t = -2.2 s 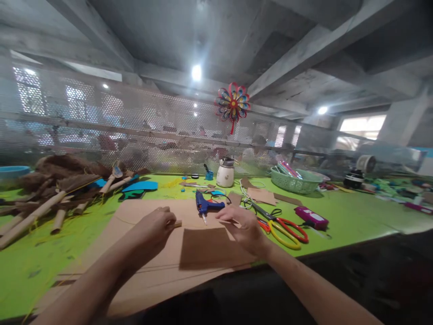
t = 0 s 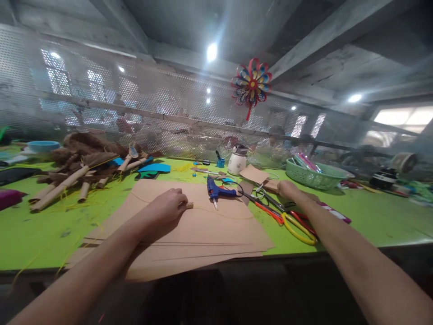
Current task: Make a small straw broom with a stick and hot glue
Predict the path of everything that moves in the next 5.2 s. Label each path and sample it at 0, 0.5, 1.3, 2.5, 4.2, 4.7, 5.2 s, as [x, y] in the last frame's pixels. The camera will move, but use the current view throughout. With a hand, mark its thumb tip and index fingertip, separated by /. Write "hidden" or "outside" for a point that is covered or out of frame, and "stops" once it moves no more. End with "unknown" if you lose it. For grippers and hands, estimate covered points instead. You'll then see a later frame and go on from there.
stained brown paper piece: [273, 185] [255, 198] [181, 251] [183, 246] [182, 235] [184, 235] [181, 239]

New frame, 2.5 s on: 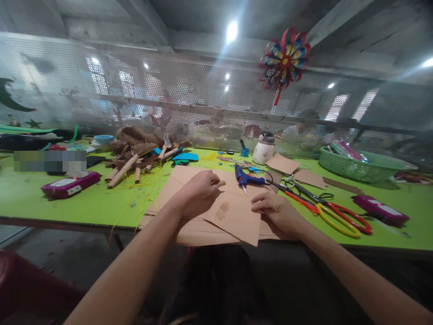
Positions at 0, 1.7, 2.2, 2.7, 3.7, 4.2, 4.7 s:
small brown stick with yellow string: [221, 184] hidden [219, 187] [219, 182] [216, 202] stops
stained brown paper piece: [234, 215] [229, 208] [228, 209] [224, 213] [230, 200] [231, 204] [231, 204]
right hand: [260, 207]/[253, 214] [252, 222]/[247, 224] [251, 225]/[245, 228] [249, 225]/[240, 228] [251, 212]/[248, 216] [253, 208]/[247, 206] [247, 184]/[246, 181]

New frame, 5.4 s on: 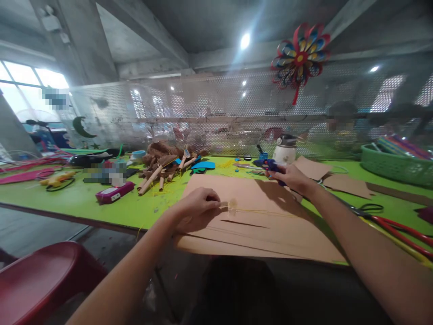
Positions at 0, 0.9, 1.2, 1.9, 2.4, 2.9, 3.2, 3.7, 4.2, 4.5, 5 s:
blue hot glue gun: [273, 168] [248, 192] stops
right hand: [267, 174]/[266, 174] [255, 197]/[251, 201] [255, 199]/[252, 203] [256, 196]/[254, 202] [255, 197]/[253, 202] [255, 197]/[251, 200] stops

